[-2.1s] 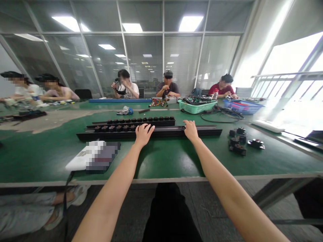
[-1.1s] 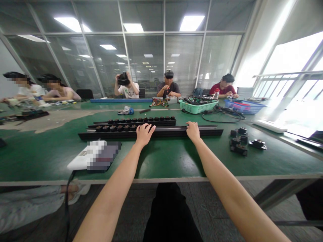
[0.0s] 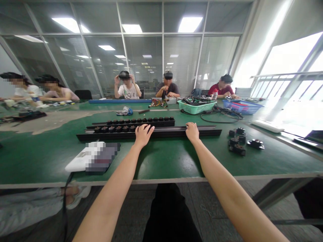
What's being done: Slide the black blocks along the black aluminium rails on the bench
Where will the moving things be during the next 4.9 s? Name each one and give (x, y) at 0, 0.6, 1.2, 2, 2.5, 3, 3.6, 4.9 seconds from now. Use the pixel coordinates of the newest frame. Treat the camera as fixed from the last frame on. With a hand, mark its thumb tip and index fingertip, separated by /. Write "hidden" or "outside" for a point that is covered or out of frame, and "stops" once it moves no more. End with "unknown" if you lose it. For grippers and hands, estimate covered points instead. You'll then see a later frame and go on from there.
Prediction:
black slider block: (190, 127) (191, 127) (193, 127) (195, 127) (197, 127) (197, 127) (197, 127) (200, 128)
right hand: (189, 128)/(184, 125) (191, 128)/(186, 125) (190, 127)/(187, 125) (195, 128)/(190, 125) (197, 128)/(191, 125) (197, 128)/(191, 125) (194, 128)/(192, 124) (196, 126)/(196, 129)

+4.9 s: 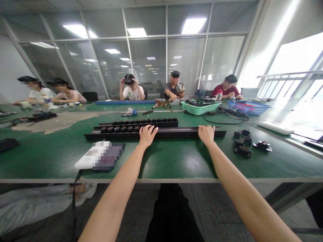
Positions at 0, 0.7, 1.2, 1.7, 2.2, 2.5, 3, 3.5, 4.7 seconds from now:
black slider block: (203, 129) (205, 129) (206, 129) (206, 129) (206, 129) (206, 128) (208, 130) (209, 130) (212, 130)
right hand: (200, 127)/(200, 129) (202, 127)/(202, 129) (204, 127)/(204, 129) (204, 127)/(204, 129) (203, 127)/(204, 129) (203, 126)/(204, 129) (204, 128)/(203, 130) (205, 128)/(204, 130) (209, 128)/(208, 131)

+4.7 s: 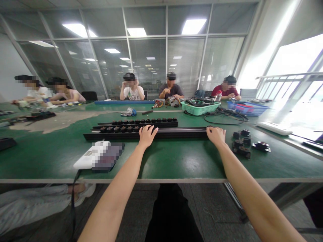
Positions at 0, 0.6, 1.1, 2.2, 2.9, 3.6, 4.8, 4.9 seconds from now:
black slider block: (212, 130) (213, 130) (215, 130) (218, 130) (221, 129) hidden (229, 132) (229, 132)
left hand: (156, 129)/(155, 127) (156, 129)/(156, 127) (156, 129)/(156, 127) (156, 129)/(156, 127) (156, 129)/(155, 127) (155, 129)/(155, 127) (139, 132)/(141, 128) (139, 132)/(141, 127)
right hand: (208, 129)/(207, 131) (209, 128)/(208, 131) (211, 128)/(211, 130) (215, 129)/(215, 131) (219, 129)/(219, 132) unknown

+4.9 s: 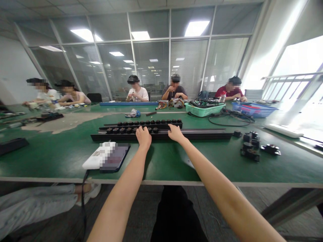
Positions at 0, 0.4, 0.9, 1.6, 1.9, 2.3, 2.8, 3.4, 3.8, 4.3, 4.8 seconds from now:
black slider block: (155, 130) (167, 130) (177, 130) (179, 130) (179, 130) (179, 130) (180, 130) (181, 129) (181, 130) stops
black slider block: (150, 130) (160, 130) (171, 130) stops
black slider block: (144, 130) (153, 130) (163, 130) stops
left hand: (146, 133)/(147, 128) (154, 131)/(157, 127) (163, 133)/(169, 128) stops
right hand: (170, 131)/(167, 125) (175, 132)/(173, 125) (177, 132)/(172, 127) (180, 131)/(174, 128) (182, 132)/(175, 128) (181, 131)/(176, 128) (181, 131)/(177, 128) (181, 131)/(177, 128) (181, 131)/(178, 128) (182, 130)/(179, 128) (184, 130)/(181, 128)

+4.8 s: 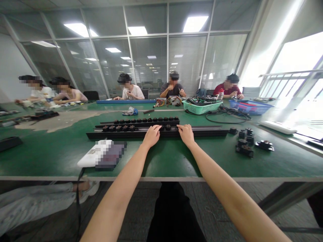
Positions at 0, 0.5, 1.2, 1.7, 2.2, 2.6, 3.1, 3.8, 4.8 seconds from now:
black slider block: (180, 128) (180, 127) (181, 128) (181, 128) (182, 127) (182, 127) (184, 128) stops
right hand: (180, 128)/(177, 125) (180, 128)/(177, 125) (181, 127)/(178, 126) (181, 127)/(178, 125) (181, 128)/(178, 125) (181, 128)/(179, 125) (184, 127)/(181, 126) (186, 127)/(183, 125) (188, 128)/(184, 125)

